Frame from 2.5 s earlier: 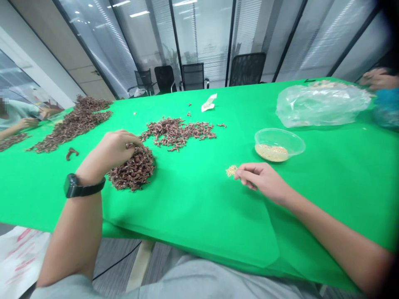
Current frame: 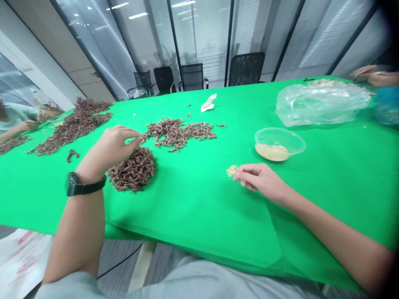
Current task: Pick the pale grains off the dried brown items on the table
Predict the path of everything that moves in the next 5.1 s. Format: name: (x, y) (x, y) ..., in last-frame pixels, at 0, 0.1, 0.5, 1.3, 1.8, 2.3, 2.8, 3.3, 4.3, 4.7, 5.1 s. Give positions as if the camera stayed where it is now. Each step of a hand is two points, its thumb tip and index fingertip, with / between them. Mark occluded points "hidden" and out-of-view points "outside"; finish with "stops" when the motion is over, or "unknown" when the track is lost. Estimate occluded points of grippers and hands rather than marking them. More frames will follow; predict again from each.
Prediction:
small dried brown sprig: hidden hidden hidden hidden hidden hidden hidden hidden (211, 157) (233, 164) (237, 167)
left hand: (144, 140)/(146, 141) (149, 137)/(151, 137) (155, 149)/(153, 150) (152, 153)/(150, 154) (153, 151)/(149, 152) (153, 135)/(149, 137) (179, 148)/(180, 151) (181, 151)/(182, 150) (221, 161)/(217, 163) (239, 166)/(237, 166) (238, 170)/(238, 167)

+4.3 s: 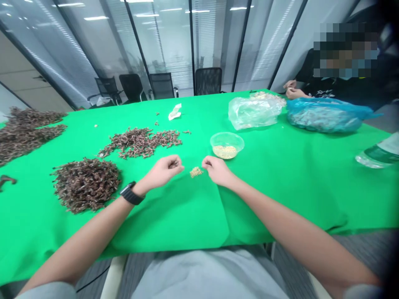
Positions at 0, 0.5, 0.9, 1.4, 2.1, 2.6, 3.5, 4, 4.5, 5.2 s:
small dried brown sprig: (174, 164) (195, 167) (198, 170) (198, 170) (198, 169) (197, 169) (196, 170) (192, 164) stops
left hand: (183, 166)/(180, 168) (199, 168)/(198, 168) (198, 172)/(198, 169) (196, 172)/(199, 169) (197, 172)/(198, 169) (197, 171)/(198, 168) (188, 164)/(193, 155) (196, 165)/(192, 160) (200, 166)/(196, 164) (199, 167)/(196, 169)
right hand: (205, 166)/(204, 169) (201, 168)/(201, 171) (196, 169)/(200, 172) (195, 169)/(199, 170) (196, 169)/(200, 171) (196, 167)/(198, 171) (198, 164)/(199, 166) (196, 165)/(197, 167) stops

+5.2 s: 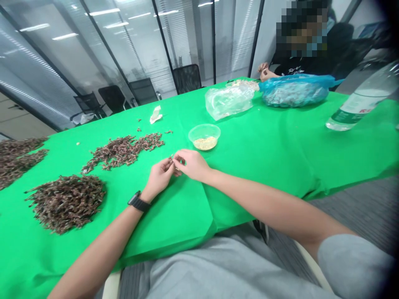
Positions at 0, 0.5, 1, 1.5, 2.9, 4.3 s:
right hand: (174, 161)/(176, 164) (175, 162)/(175, 164) (173, 163)/(174, 165) (175, 163)/(174, 154) (175, 158)/(176, 161) (176, 159)/(176, 152)

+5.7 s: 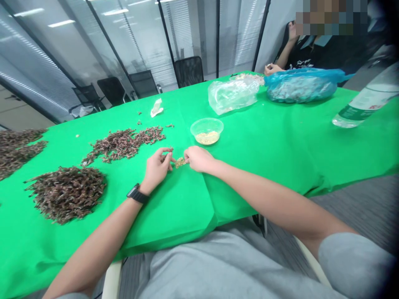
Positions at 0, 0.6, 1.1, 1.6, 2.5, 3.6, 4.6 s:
small dried brown sprig: (170, 150) (170, 150) (170, 151) (176, 153) stops
left hand: (173, 153)/(173, 151) (175, 152)/(172, 151) (173, 151)/(172, 152) (180, 155)/(179, 153) (178, 157)/(180, 151) (175, 154)/(182, 154) (181, 160)/(182, 151)
right hand: (187, 162)/(187, 163) (185, 156)/(183, 159) (182, 155)/(182, 158) (179, 153)/(180, 156) (179, 155)/(180, 159) (181, 152)/(181, 154) (179, 151)/(180, 156)

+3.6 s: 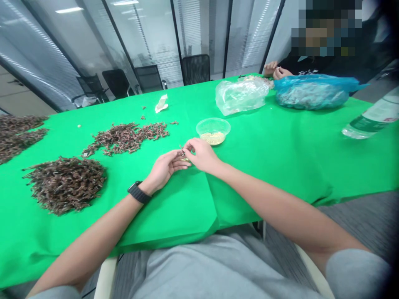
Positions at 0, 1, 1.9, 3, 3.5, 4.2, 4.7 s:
left hand: (179, 152)/(186, 153) (186, 159)/(187, 150) stops

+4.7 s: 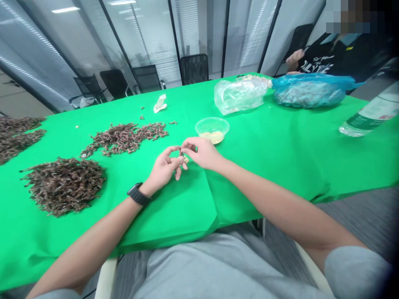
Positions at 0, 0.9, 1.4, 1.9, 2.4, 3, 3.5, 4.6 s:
right hand: (182, 151)/(182, 152) (182, 150)/(182, 154) (184, 152)/(185, 157) (184, 153)/(186, 157) (183, 154)/(182, 156) (184, 154)/(186, 159) (185, 156)/(190, 162) (184, 157)/(188, 162)

